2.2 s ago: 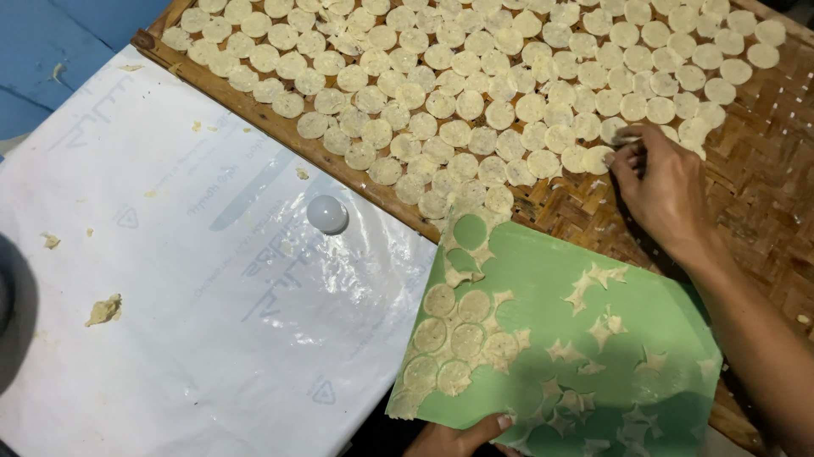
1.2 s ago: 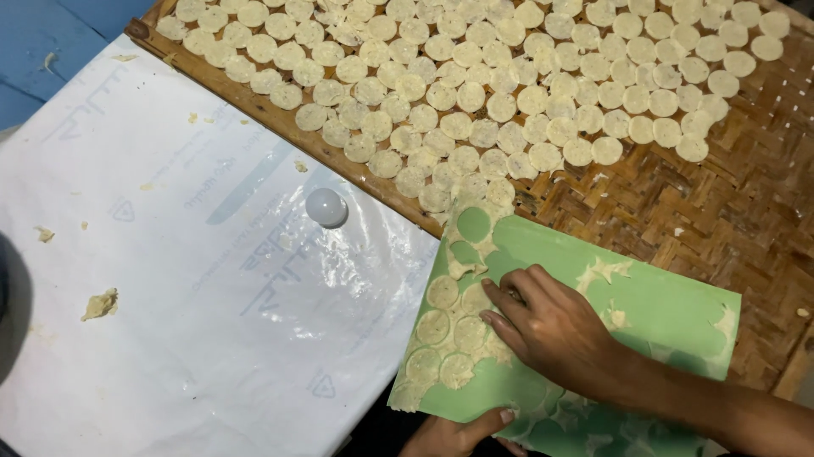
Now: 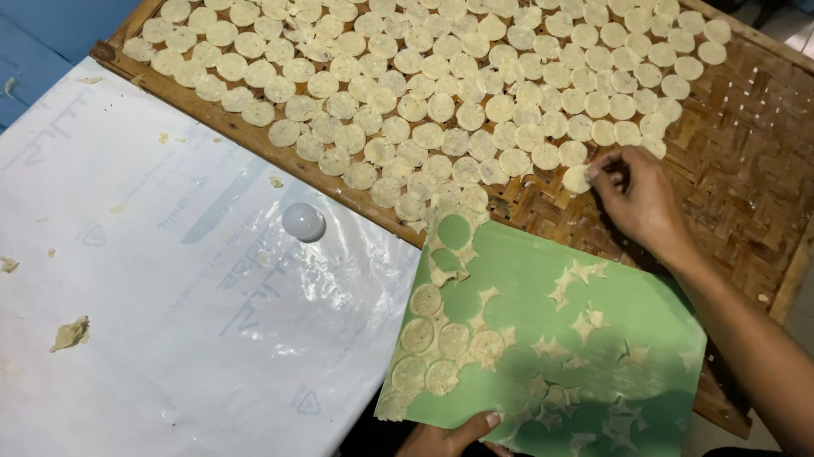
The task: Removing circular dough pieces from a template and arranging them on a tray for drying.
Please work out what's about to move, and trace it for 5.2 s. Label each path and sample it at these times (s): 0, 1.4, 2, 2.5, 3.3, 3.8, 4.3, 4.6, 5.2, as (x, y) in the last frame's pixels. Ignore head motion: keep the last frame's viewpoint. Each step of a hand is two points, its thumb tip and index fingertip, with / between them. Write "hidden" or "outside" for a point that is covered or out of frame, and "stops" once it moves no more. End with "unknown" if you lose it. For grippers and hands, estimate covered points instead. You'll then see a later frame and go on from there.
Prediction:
green plastic sheet: (544, 340) (558, 358) (539, 338) (540, 331) (538, 333) stops
round dough piece: (486, 347) (501, 336) (481, 328) (481, 327) (481, 337) (501, 326) (576, 223) (604, 183) (603, 175)
round dough piece: (454, 340) (467, 324) (449, 320) (447, 321) (443, 325) (442, 324) (446, 326) (447, 329) (444, 323)
round dough piece: (426, 300) (446, 279) (425, 278) (419, 281) stops
round dough piece: (417, 335) (431, 309) (411, 311) (409, 315) stops
round dough piece: (441, 377) (449, 357) (433, 356) stops
round dough piece: (408, 374) (417, 346) (399, 349) (399, 354) (394, 358) (392, 357) (396, 359) (399, 362) (395, 356)
left hand: (497, 419)/(505, 434) (498, 412)/(505, 381) (482, 402)/(495, 391) (485, 396)/(488, 370) (485, 400)/(499, 405) (481, 399)/(489, 391) (491, 406)/(500, 432) (492, 406)/(503, 426) (487, 400)/(487, 376)
right hand: (594, 175)/(596, 170) (516, 346)/(512, 317) (478, 360)/(480, 332) (573, 353)/(532, 291) (498, 353)/(493, 351) (510, 341)/(504, 330) (585, 224)/(586, 220) (616, 179)/(625, 168) (484, 320)/(471, 289)

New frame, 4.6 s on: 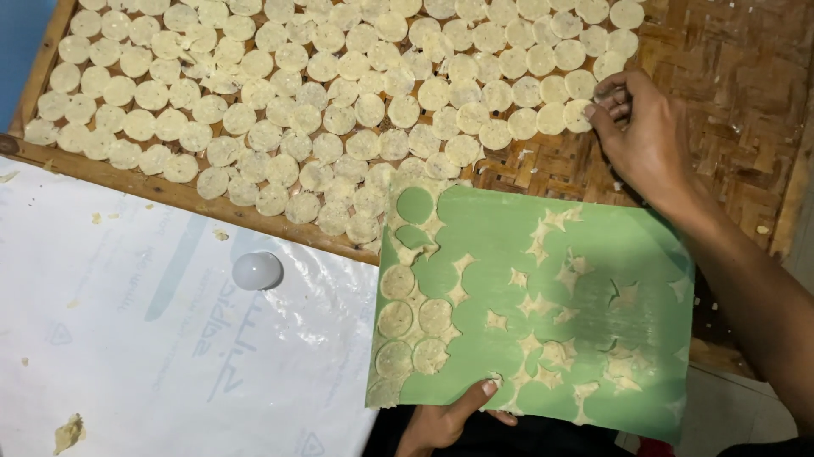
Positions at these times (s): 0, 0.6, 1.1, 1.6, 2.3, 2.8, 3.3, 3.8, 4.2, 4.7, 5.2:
green plastic sheet: (534, 310) (537, 304) (535, 307) (532, 312) (529, 310) (529, 325) (517, 332) (520, 333) (528, 332) stops
round dough piece: (579, 116) (554, 123) stops
round dough piece: (435, 317) (431, 310) (420, 318) (455, 282) (489, 350) (486, 256) (467, 175) stops
round dough piece: (397, 282) (398, 274) (398, 278) (394, 285) (390, 284) (395, 294) (379, 310) (385, 304) (387, 305) (382, 309) (407, 303)
round dough piece: (396, 319) (395, 312) (395, 316) (391, 323) (387, 321) (391, 332) (377, 346) (382, 342) stops
round dough piece: (430, 355) (427, 350) (427, 353) (423, 361) (420, 359) (423, 369) (411, 383) (413, 380) stops
round dough piece: (394, 359) (392, 352) (392, 356) (389, 365) (385, 362) (388, 372) (374, 386) (378, 383) stops
left hand: (495, 384)/(510, 402) (489, 380)/(489, 351) (487, 387)/(477, 334) (485, 391)/(490, 358) (481, 388)/(481, 348) (484, 402)/(497, 387) (471, 413)/(476, 381) (474, 412)/(473, 375) (476, 408)/(461, 361) (474, 410)/(456, 356) (477, 409)/(470, 365)
right hand: (595, 105)/(603, 90) (467, 305)/(448, 275) (442, 324)/(441, 325) (478, 285)/(479, 280) (477, 362)/(480, 360) (505, 262)/(503, 256) (479, 165)/(480, 155) (485, 186)/(478, 149) (417, 300)/(379, 289) (385, 321)/(388, 319) (417, 301)/(413, 296)

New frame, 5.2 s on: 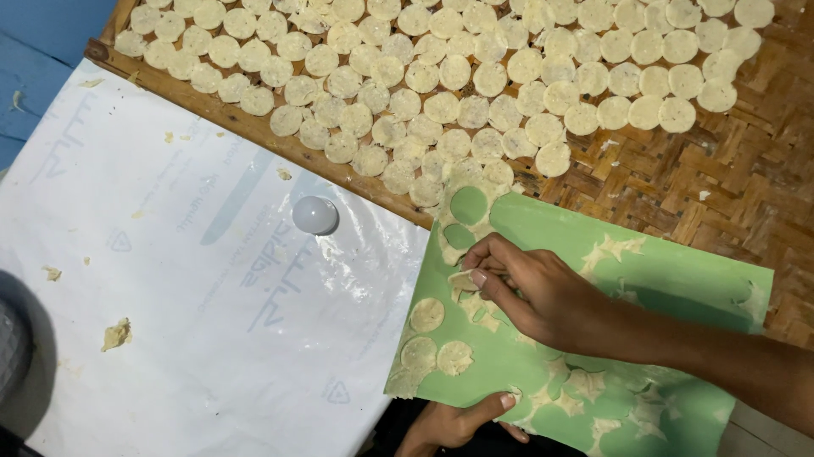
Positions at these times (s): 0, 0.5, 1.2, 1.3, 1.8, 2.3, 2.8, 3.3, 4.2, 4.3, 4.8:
green plastic sheet: (579, 330) (579, 330) (572, 329) (571, 329) (577, 323) (571, 316) (568, 315) (565, 314) (562, 310) (559, 310) (551, 311)
round dough piece: (466, 279) (498, 265) (584, 147) (584, 146) (588, 130) stops
round dough piece: (426, 315) (427, 314) (424, 314) (424, 314) (426, 310) (429, 304) (538, 198) (626, 122) stops
round dough piece: (454, 358) (454, 356) (453, 357) (452, 356) (454, 353) (451, 348) (448, 344) (448, 341) (449, 331) (445, 331) (439, 346)
round dough piece: (418, 354) (418, 353) (417, 353) (417, 352) (418, 348) (415, 345) (412, 341) (414, 339) (413, 323) stops
left hand: (513, 398)/(509, 355) (513, 395)/(512, 356) (514, 397)/(510, 353) (512, 397)/(510, 353) (507, 396)/(499, 341) (505, 393)/(521, 395) (507, 384)/(513, 358) (510, 383)/(505, 341) (499, 383)/(506, 371) (497, 382)/(497, 361) (492, 385)/(495, 353)
right hand: (475, 279)/(471, 274) (502, 266)/(500, 260) (599, 136)/(596, 125) (595, 140)/(596, 118) (436, 314)/(420, 287) (432, 309)/(434, 301) (558, 211)/(553, 196) (637, 118)/(644, 105) (442, 332)/(428, 304) (477, 336)/(430, 319) (438, 342)/(445, 342)

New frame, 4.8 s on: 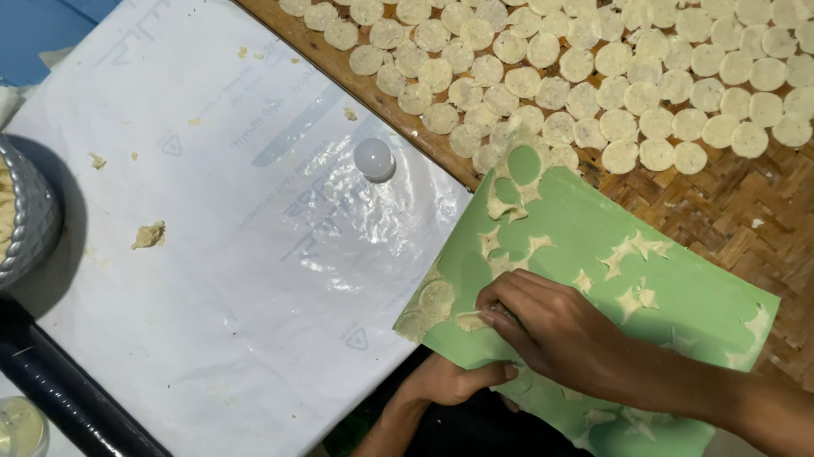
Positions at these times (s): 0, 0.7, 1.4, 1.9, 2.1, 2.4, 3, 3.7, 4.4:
green plastic sheet: (585, 310) (582, 303) (585, 299) (581, 305) (580, 304) (583, 304) (582, 307) (576, 291) (585, 298)
round dough piece: (473, 320) (671, 168) (727, 130) (729, 138) stops
round dough piece: (436, 298) (430, 288) (433, 284) (428, 291) (427, 290) (430, 296) (484, 270) (761, 132) (799, 127)
left hand: (513, 369)/(519, 340) (517, 356)/(517, 332) (521, 357)/(526, 361) (504, 361)/(506, 327) (505, 362)/(507, 335) (505, 364)/(503, 347) (508, 363)/(508, 322) (516, 347)/(496, 295) (519, 354)/(526, 339)
right hand: (486, 311)/(488, 315) (704, 169)/(702, 162) (757, 136)/(772, 103) (498, 281)/(482, 245) (445, 308)/(441, 273) (447, 304)/(446, 290) (500, 279)/(495, 269) (786, 131)/(787, 124) (810, 130)/outside

